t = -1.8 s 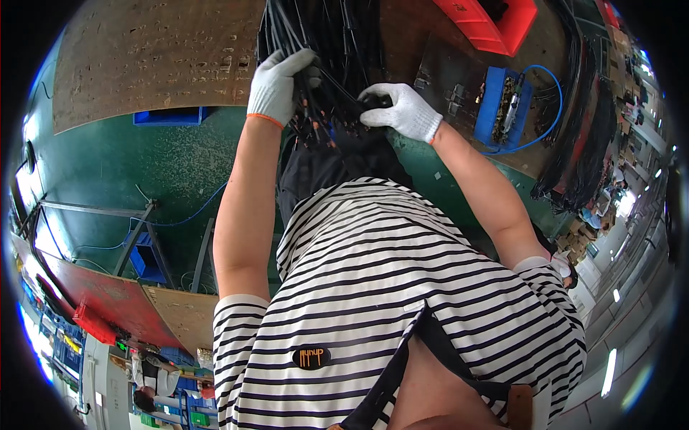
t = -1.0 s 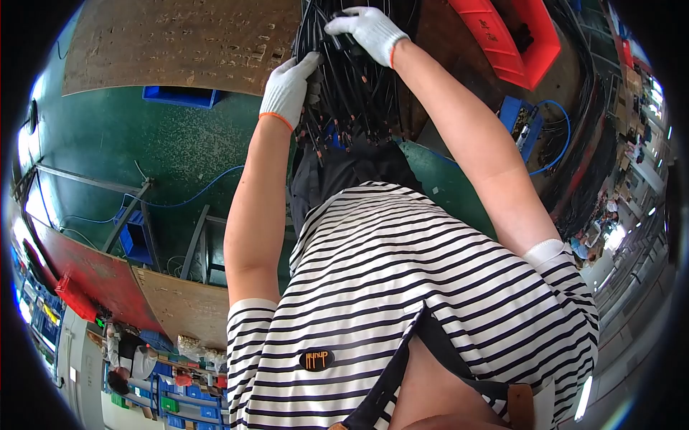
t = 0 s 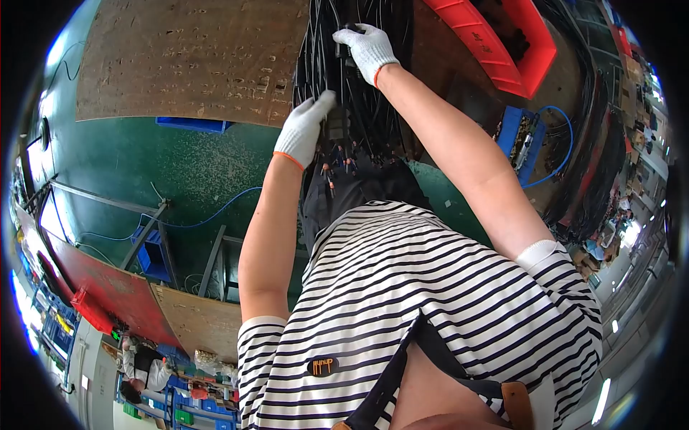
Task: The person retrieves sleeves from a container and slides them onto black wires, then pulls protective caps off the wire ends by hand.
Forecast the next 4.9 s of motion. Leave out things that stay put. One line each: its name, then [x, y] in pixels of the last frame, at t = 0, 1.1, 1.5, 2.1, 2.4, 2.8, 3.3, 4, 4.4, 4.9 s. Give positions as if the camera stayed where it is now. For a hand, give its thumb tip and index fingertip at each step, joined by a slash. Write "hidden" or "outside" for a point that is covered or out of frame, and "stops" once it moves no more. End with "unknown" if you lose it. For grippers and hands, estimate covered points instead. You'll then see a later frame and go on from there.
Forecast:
bundle of black wires: [351, 54] [362, 58] [365, 55] [361, 51] [357, 48] [356, 42] [354, 39] [355, 25] [359, 25] [360, 35]
handful of black sleeves: [344, 45] [443, 138] [450, 149] [434, 142] [364, 154] hidden hidden hidden hidden [405, 141]
black wire with copper tip: hidden [377, 99] [386, 100] [373, 108] [342, 132] hidden hidden hidden hidden hidden
left hand: [328, 90]/[335, 101] [351, 76]/[357, 81] [357, 76]/[355, 82] [339, 78]/[345, 83] [339, 84]/[343, 93] [343, 87]/[341, 90] [316, 82]/[326, 98] [331, 83]/[340, 84] [335, 89]/[344, 88] [336, 82]/[338, 82]
right hand: [333, 34]/[337, 34] [449, 118]/[444, 108] [459, 129]/[459, 118] [408, 144]/[413, 131] [380, 171]/[373, 176] [363, 164]/[348, 154] [339, 95]/[329, 94] [341, 57]/[336, 58] [354, 113]/[354, 99] [397, 128]/[389, 126]

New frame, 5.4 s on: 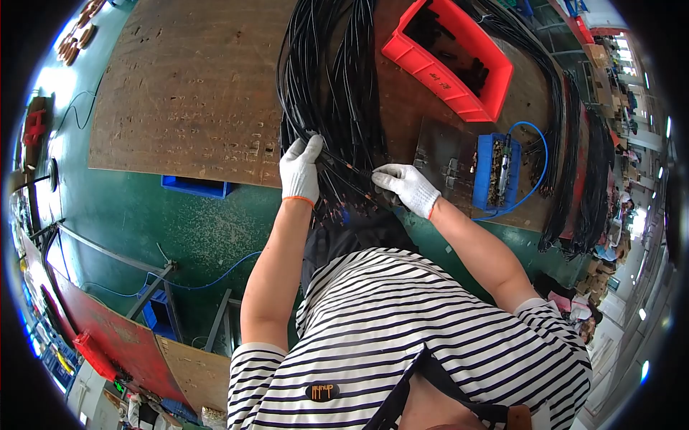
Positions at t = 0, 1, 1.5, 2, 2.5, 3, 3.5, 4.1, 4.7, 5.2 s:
bundle of black wires: [329, 95] [324, 106] [315, 115] [332, 112] stops
handful of black sleeves: [385, 188] hidden hidden [360, 156] [392, 179] [395, 183] [392, 184] hidden hidden hidden
black wire with copper tip: hidden hidden hidden [316, 126] [336, 151] [338, 153] [337, 151] [339, 140] [322, 165] hidden
left hand: [317, 137]/[318, 136] [318, 149]/[326, 158] [290, 152]/[302, 151] [330, 146]/[338, 151] [296, 123]/[306, 121] [302, 121]/[310, 125] [313, 119]/[319, 125] [353, 149]/[357, 152] [336, 188]/[340, 190] [316, 180]/[312, 179]
right hand: [375, 177]/[371, 179] [325, 150]/[323, 158] [324, 101]/[318, 94] [353, 144]/[355, 139] [395, 184]/[392, 169] [400, 187]/[397, 173] [388, 189]/[387, 177] [350, 175]/[350, 163] [328, 113]/[334, 107] [323, 176]/[330, 174]

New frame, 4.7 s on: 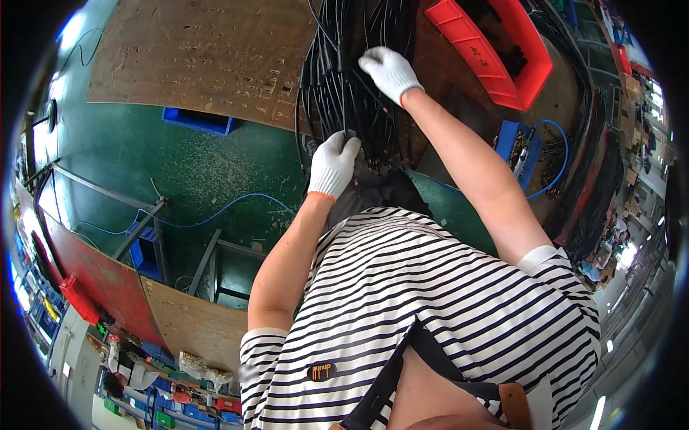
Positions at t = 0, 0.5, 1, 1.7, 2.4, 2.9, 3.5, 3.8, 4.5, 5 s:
bundle of black wires: [350, 59] [350, 59] [372, 65] [365, 78] [364, 73] [370, 88] [378, 85] [379, 85] [374, 107] [382, 118]
left hand: [356, 140]/[359, 142] [335, 128]/[330, 126] [343, 95]/[325, 105] [341, 90]/[279, 85] [345, 102]/[305, 86] [346, 113]/[315, 91] [341, 124]/[303, 104] [341, 125]/[303, 104] [339, 138]/[308, 117] [346, 195]/[331, 190]
right hand: [361, 60]/[366, 56] [343, 125]/[350, 123] [333, 127]/[335, 126] [392, 123]/[401, 124] [358, 136]/[372, 129] [358, 148]/[378, 122] [395, 129]/[411, 107] [368, 128]/[382, 108] [375, 142]/[383, 122] [377, 140]/[379, 128]

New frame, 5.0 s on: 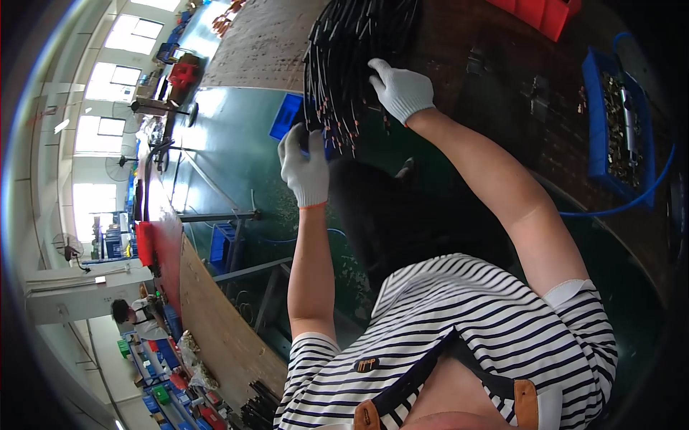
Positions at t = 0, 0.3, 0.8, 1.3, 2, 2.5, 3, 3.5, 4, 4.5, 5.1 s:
bundle of black wires: [353, 38] [356, 32] [342, 46] [333, 59] stops
left hand: [315, 133]/[301, 127] [358, 93]/[342, 70] [322, 99]/[314, 91] [391, 121]/[408, 128] [412, 155]/[421, 166] [353, 122]/[373, 123] [373, 93]/[386, 101] [389, 107]/[396, 119] [385, 94]/[396, 102] [372, 180]/[374, 183] [321, 117]/[315, 112]
right hand: [373, 78]/[374, 64] [372, 79]/[371, 65] [373, 66]/[378, 53] [374, 79]/[377, 58] [387, 79]/[372, 70] [382, 87]/[368, 85] [381, 90]/[363, 87] [384, 91]/[371, 86] [384, 90]/[369, 84] stops

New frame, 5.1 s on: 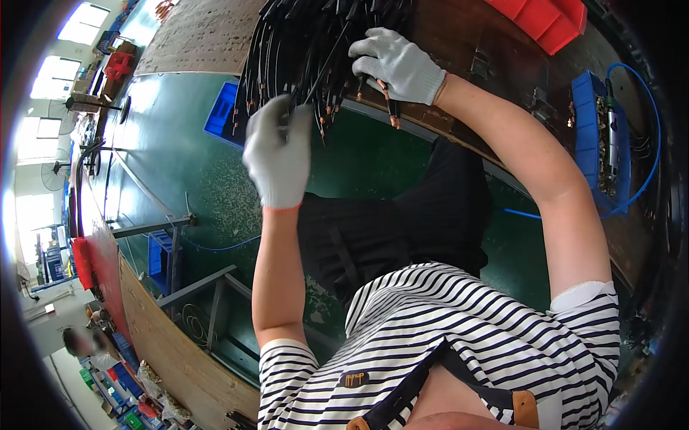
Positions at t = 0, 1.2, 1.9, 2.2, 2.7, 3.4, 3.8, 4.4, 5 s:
left hand: [301, 109]/[289, 102] [351, 95]/[332, 89] [350, 113]/[338, 121] [331, 157]/[341, 173] [315, 138]/[318, 132] [339, 123]/[330, 120] [382, 131]/[333, 125] [357, 91]/[371, 114] [361, 97]/[375, 117]
right hand: [374, 76]/[360, 67] [358, 71]/[340, 64] [360, 76]/[346, 64] [362, 77]/[346, 65] [363, 74]/[334, 68] [370, 89]/[346, 78] [371, 92]/[343, 88] [367, 88]/[347, 82] [368, 84]/[349, 82]

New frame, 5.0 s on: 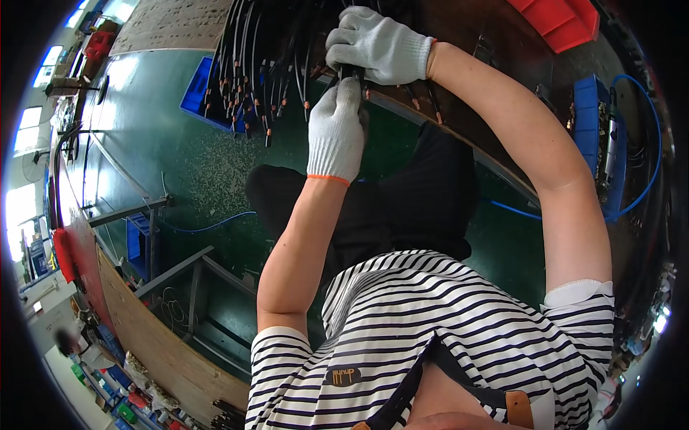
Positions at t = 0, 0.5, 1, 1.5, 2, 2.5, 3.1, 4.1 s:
left hand: [348, 79]/[363, 101] [340, 108]/[362, 117] [324, 116]/[340, 116] [348, 100]/[363, 113] [301, 103]/[318, 108] [325, 102]/[335, 120] [318, 162]/[332, 173] [317, 93]/[308, 95]
right hand: [357, 63]/[335, 60] [362, 68]/[336, 59] [358, 72]/[336, 61] [359, 61]/[339, 59] [373, 62]/[340, 61] [330, 84]/[305, 74] [328, 77]/[312, 63] [347, 61]/[345, 51]

